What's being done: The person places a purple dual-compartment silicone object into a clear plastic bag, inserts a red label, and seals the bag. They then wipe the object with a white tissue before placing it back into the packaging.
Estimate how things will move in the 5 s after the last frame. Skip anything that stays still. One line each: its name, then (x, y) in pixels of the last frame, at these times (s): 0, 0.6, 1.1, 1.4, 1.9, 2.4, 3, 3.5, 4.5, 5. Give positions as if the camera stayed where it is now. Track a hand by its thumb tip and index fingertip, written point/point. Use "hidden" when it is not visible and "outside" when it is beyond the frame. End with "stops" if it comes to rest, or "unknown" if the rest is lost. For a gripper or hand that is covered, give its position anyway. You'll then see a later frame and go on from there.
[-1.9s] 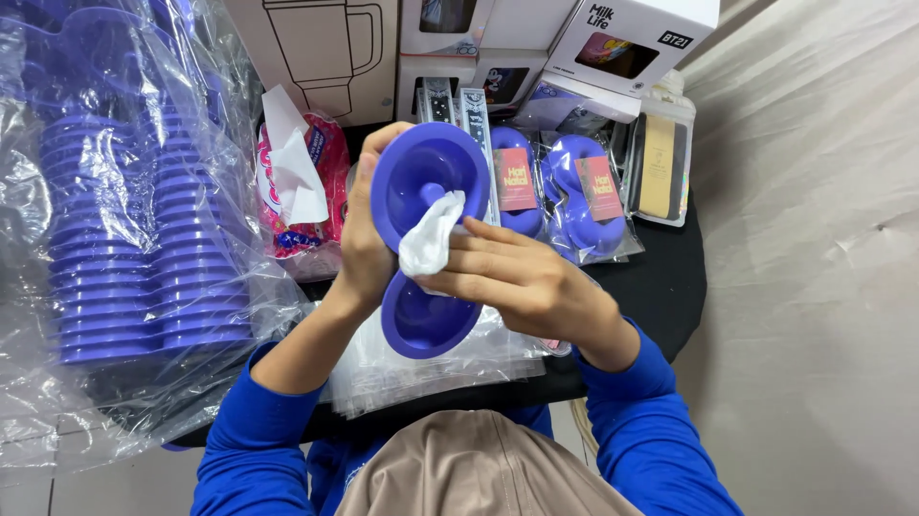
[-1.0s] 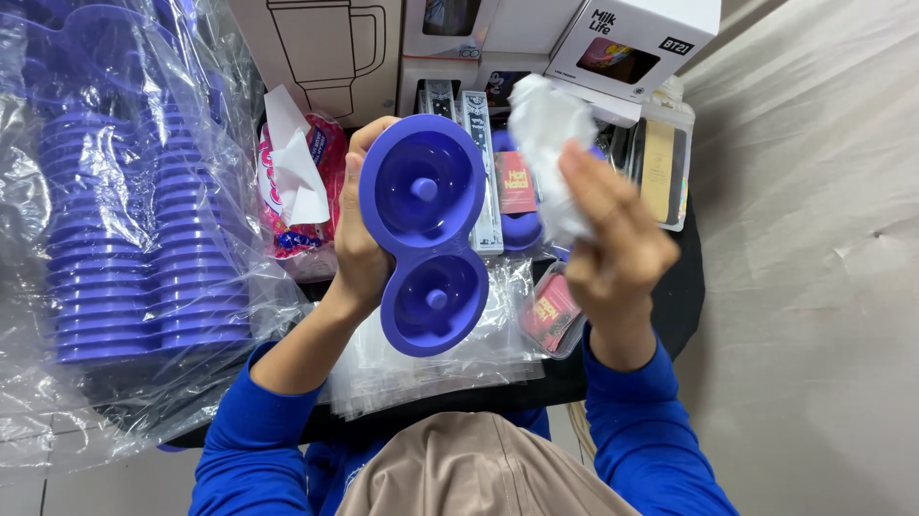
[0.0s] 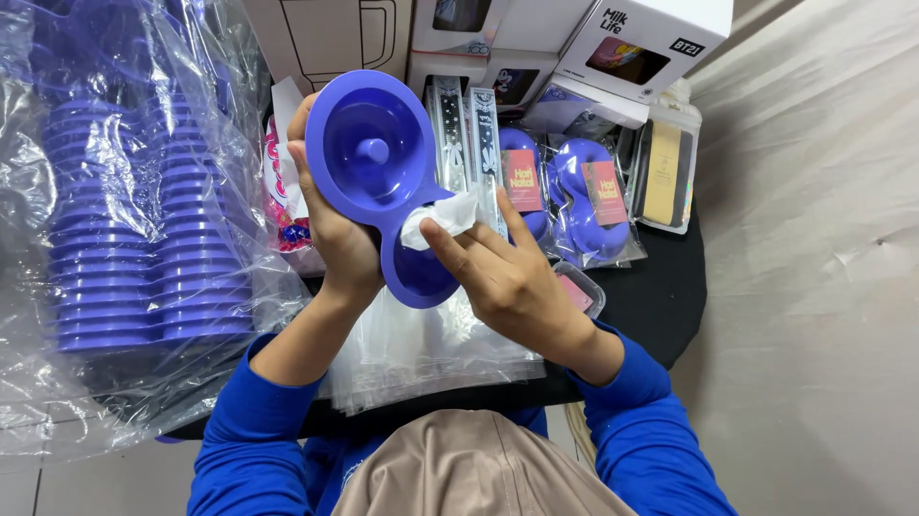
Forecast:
purple dual-compartment silicone mold: (388, 189) (389, 193) (406, 200) (394, 197) (408, 205) (402, 206) (399, 202) (406, 204) (414, 202) (386, 188)
white tissue: (439, 218) (543, 211) (420, 259) (563, 214) (429, 262) (456, 235) (439, 254) (531, 216) (437, 219) (596, 159)
left hand: (291, 152)/(322, 96) (298, 161)/(314, 101) (315, 157)/(353, 113) (316, 178)/(331, 126) (313, 156)/(354, 111) (294, 155)/(282, 102) (320, 177)/(323, 121) (306, 159)/(346, 111) (350, 166)/(359, 117) (321, 147)/(337, 96)
right hand: (471, 243)/(431, 224) (590, 222)/(662, 164) (438, 304)/(395, 295) (622, 226)/(638, 195) (447, 308)/(409, 305) (486, 298)/(456, 279) (477, 300)/(436, 288) (542, 295)/(544, 271) (445, 269)/(420, 246) (630, 182)/(597, 147)

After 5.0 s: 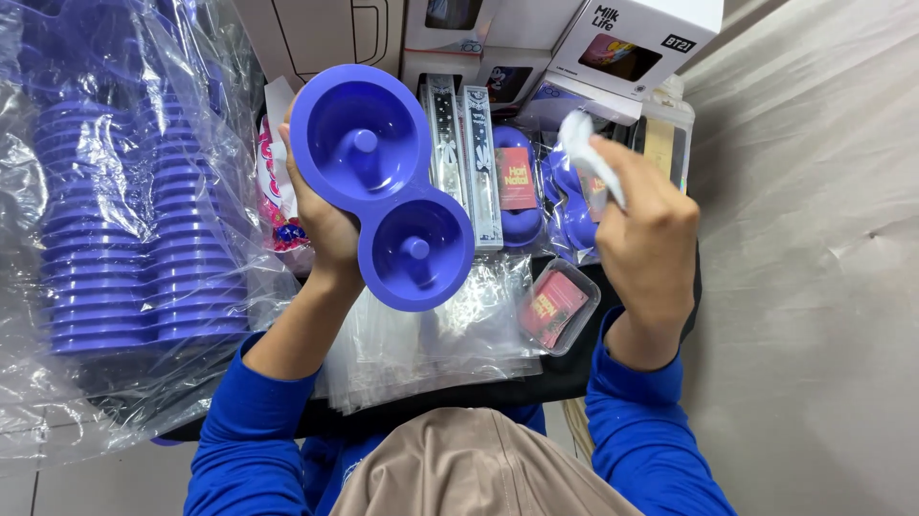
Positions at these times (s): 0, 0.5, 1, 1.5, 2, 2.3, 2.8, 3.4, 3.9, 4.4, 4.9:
purple dual-compartment silicone mold: (379, 186) (360, 178) (391, 193) (424, 219) (455, 244) (453, 238) (463, 254) (456, 254) (453, 255) (455, 262) (458, 273)
white tissue: (589, 155) (467, 214) (584, 134) (543, 160) (491, 166) (485, 214) (539, 153) (551, 190) (449, 248) (458, 206) (468, 233)
left hand: (314, 146)/(329, 95) (288, 138)/(320, 98) (332, 146)/(372, 114) (353, 146)/(395, 122) (408, 165)/(459, 148) (403, 159)/(453, 141) (425, 166)/(477, 154) (430, 156)/(493, 149) (423, 168)/(475, 157) (423, 168)/(473, 159) (456, 178)/(502, 182)
right hand: (623, 178)/(590, 144) (488, 247)/(444, 231) (631, 172)/(604, 137) (566, 199)/(522, 188) (523, 190)/(469, 164) (495, 239)/(451, 222) (571, 181)/(552, 149) (586, 190)/(562, 178) (492, 259)/(447, 279) (491, 236)/(456, 218) (477, 230)/(471, 244)

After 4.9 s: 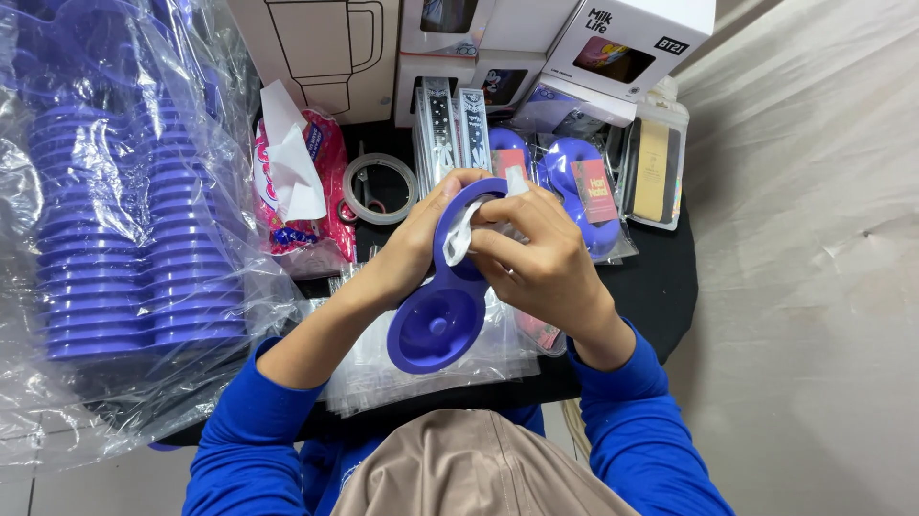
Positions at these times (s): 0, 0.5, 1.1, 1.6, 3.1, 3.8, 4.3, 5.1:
purple dual-compartment silicone mold: (454, 272) (452, 261) (452, 262) (448, 255) (464, 268) (449, 250) (446, 248) (446, 241)
white tissue: (464, 232) (556, 193) (509, 188) (472, 198) (443, 231) (478, 184) (478, 185) (503, 243)
left hand: (451, 177)/(497, 181) (426, 167)/(479, 165) (423, 166)/(479, 158) (412, 166)/(467, 153) (432, 185)/(475, 170) (422, 171)/(471, 157) (412, 173)/(462, 158) (401, 169)/(450, 150)
right hand: (473, 229)/(466, 243) (559, 196)/(558, 204) (527, 210)/(500, 213) (497, 224)/(461, 231) (462, 256)/(432, 252) (516, 201)/(477, 189) (508, 200)/(480, 191) (525, 238)/(541, 218)

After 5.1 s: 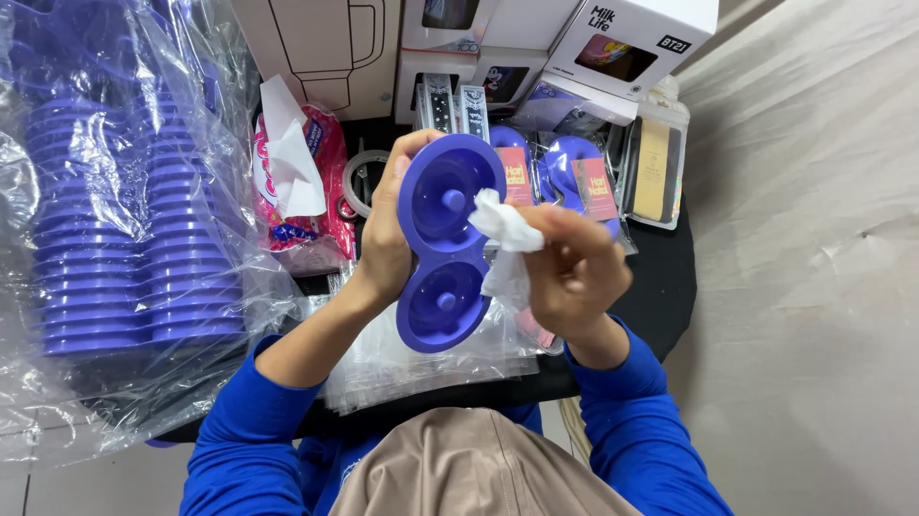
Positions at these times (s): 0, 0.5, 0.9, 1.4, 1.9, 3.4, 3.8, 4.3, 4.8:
purple dual-compartment silicone mold: (448, 238) (437, 231) (421, 219) (412, 212) (389, 195) (415, 208) (413, 208) (412, 200) (409, 199)
white tissue: (505, 241) (547, 231) (449, 236) (436, 220) (426, 210) (559, 253) (418, 258) (450, 247) (440, 212)
left hand: (403, 166)/(452, 146) (387, 155)/(440, 134) (370, 143)/(415, 117) (351, 138)/(392, 106) (298, 124)/(337, 105) (341, 142)/(380, 106) (347, 145)/(389, 108) (337, 141)/(380, 102) (331, 144)/(375, 107)
right hand: (527, 236)/(543, 216) (589, 215)/(537, 228) (478, 260)/(453, 267) (466, 245)/(424, 253) (467, 232)/(433, 232) (608, 247)/(585, 241) (447, 275)/(415, 270) (449, 293)/(415, 263) (463, 255)/(455, 220)

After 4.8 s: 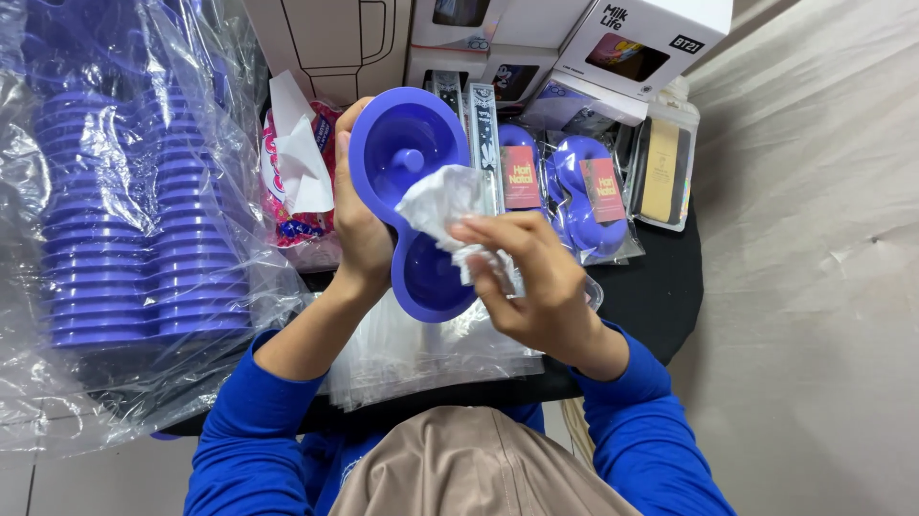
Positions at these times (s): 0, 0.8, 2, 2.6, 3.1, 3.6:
purple dual-compartment silicone mold: (418, 199) (401, 190) (409, 195) stops
white tissue: (448, 212) (475, 248) (531, 213) (438, 239) (445, 223) (436, 249)
left hand: (341, 143)/(385, 105) (315, 130)/(353, 93) (327, 128)/(371, 97) (329, 127)/(369, 95) (343, 129)/(378, 102) (337, 125)/(373, 101)
right hand: (470, 256)/(464, 220) (506, 248)/(497, 240) (578, 210)/(556, 225) (443, 267)/(439, 271) (474, 253)/(453, 256) (463, 268)/(453, 283)

